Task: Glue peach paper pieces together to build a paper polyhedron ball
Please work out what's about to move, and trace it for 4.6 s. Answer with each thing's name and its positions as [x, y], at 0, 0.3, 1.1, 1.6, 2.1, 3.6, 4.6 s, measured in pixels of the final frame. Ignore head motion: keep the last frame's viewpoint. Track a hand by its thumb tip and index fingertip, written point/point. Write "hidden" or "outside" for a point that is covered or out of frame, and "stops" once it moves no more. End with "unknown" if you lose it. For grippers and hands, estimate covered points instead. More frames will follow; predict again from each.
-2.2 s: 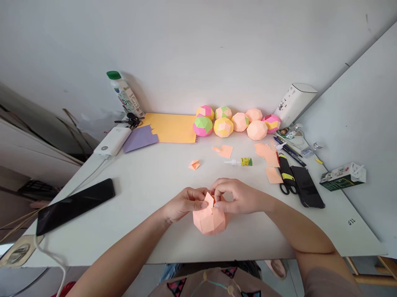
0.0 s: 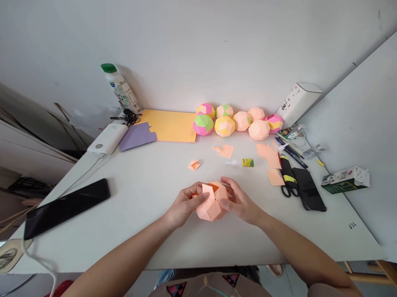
peach paper polyhedron ball: [211, 202] [213, 206] stops
left hand: [209, 192]/[208, 199] [212, 198]/[205, 209] [216, 208]/[205, 217] [219, 209]/[215, 216] [219, 211]/[219, 216] [216, 208]/[219, 216] [219, 211]/[221, 217]
right hand: [220, 199]/[221, 178] [220, 204]/[218, 181] [221, 204]/[213, 186] [221, 202]/[215, 186] [219, 203]/[214, 187] [213, 221]/[212, 191] [216, 219]/[213, 191]

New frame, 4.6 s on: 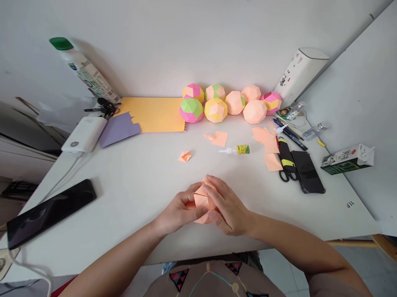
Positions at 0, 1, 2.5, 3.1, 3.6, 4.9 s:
peach paper polyhedron ball: [204, 203] [205, 186] [204, 188] [201, 197] [202, 199] [204, 204]
left hand: [211, 206]/[214, 211] [185, 176]/[211, 186] [192, 181]/[204, 177] [184, 179]/[200, 180] [187, 179]/[202, 181] [191, 181]/[207, 184]
right hand: [209, 213]/[203, 185] [224, 182]/[215, 171] [221, 182]/[212, 178] [220, 183]/[218, 186] [218, 185]/[220, 189] [218, 186]/[217, 192]

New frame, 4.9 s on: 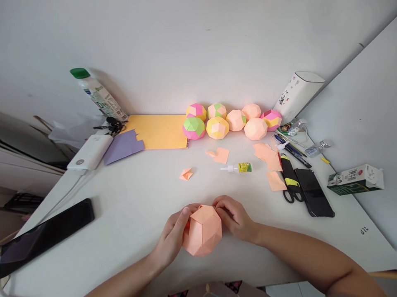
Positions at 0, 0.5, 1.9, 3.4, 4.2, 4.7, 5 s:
left hand: [191, 205]/[207, 206] [192, 205]/[208, 212] [192, 206]/[207, 219] [193, 206]/[208, 215] stops

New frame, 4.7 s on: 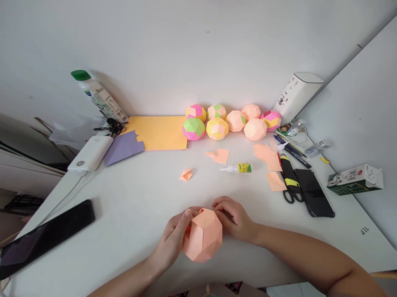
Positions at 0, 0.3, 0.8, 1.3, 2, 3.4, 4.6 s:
peach paper polyhedron ball: [203, 235] [203, 235] [203, 235] [203, 236] [203, 236] [199, 226] [198, 247]
small glue bottle with yellow-green label: [239, 168] [239, 168] [239, 168] [239, 168] [239, 168] [239, 168] [235, 158]
left hand: [193, 208]/[209, 216] [193, 208]/[209, 215] [193, 207]/[209, 213] [194, 208]/[209, 214] [195, 209]/[209, 214] [192, 213]/[193, 223] [196, 222]/[196, 230]
right hand: [218, 211]/[217, 217] [218, 212]/[216, 218] [218, 211]/[217, 217] [218, 211]/[216, 218] [218, 211]/[216, 218] [218, 211]/[217, 218] [245, 160]/[240, 147]

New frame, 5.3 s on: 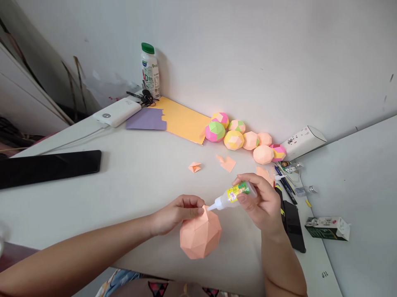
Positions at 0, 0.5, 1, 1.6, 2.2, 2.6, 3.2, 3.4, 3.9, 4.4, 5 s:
small glue bottle with yellow-green label: [233, 196] [232, 194] [232, 194] [235, 196] [234, 197] [235, 197] [238, 192] [238, 193] [253, 167] [239, 175] [241, 175]
left hand: [207, 210]/[207, 216] [205, 211]/[205, 216] [204, 211]/[204, 215] [205, 210]/[205, 215] [204, 211]/[202, 218] [204, 212]/[202, 218] [204, 212]/[203, 217] [204, 212]/[203, 218] [204, 211]/[200, 219] [204, 210]/[200, 217] [203, 215]/[201, 224]
right hand: [239, 193]/[238, 178] [241, 191]/[239, 178] [241, 190]/[237, 180] [246, 191]/[238, 184] [245, 194]/[237, 185] [244, 194]/[237, 185] [246, 192]/[241, 182] [249, 192]/[244, 183] [256, 168]/[260, 166] [238, 177]/[243, 178] [214, 207]/[209, 202]

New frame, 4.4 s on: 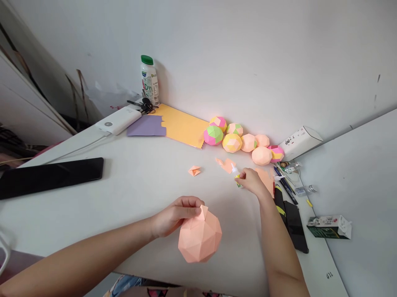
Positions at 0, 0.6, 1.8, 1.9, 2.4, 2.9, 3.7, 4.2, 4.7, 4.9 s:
peach paper polyhedron ball: [200, 236] [200, 235] [197, 216] [197, 217] [197, 217] [197, 217] [197, 218] [199, 221] [199, 222] [198, 224]
left hand: [203, 212]/[200, 218] [203, 216]/[201, 226] [202, 205]/[203, 213] [202, 205]/[202, 213] [201, 204]/[200, 212] [201, 205]/[200, 213] [203, 207]/[200, 215] [204, 211]/[199, 220] stops
right hand: [237, 179]/[242, 179] [214, 208]/[209, 204] [210, 208]/[207, 203] [210, 207]/[208, 204] [210, 204]/[208, 205] [211, 204]/[205, 205] [211, 206]/[208, 210] [209, 207]/[208, 209] stops

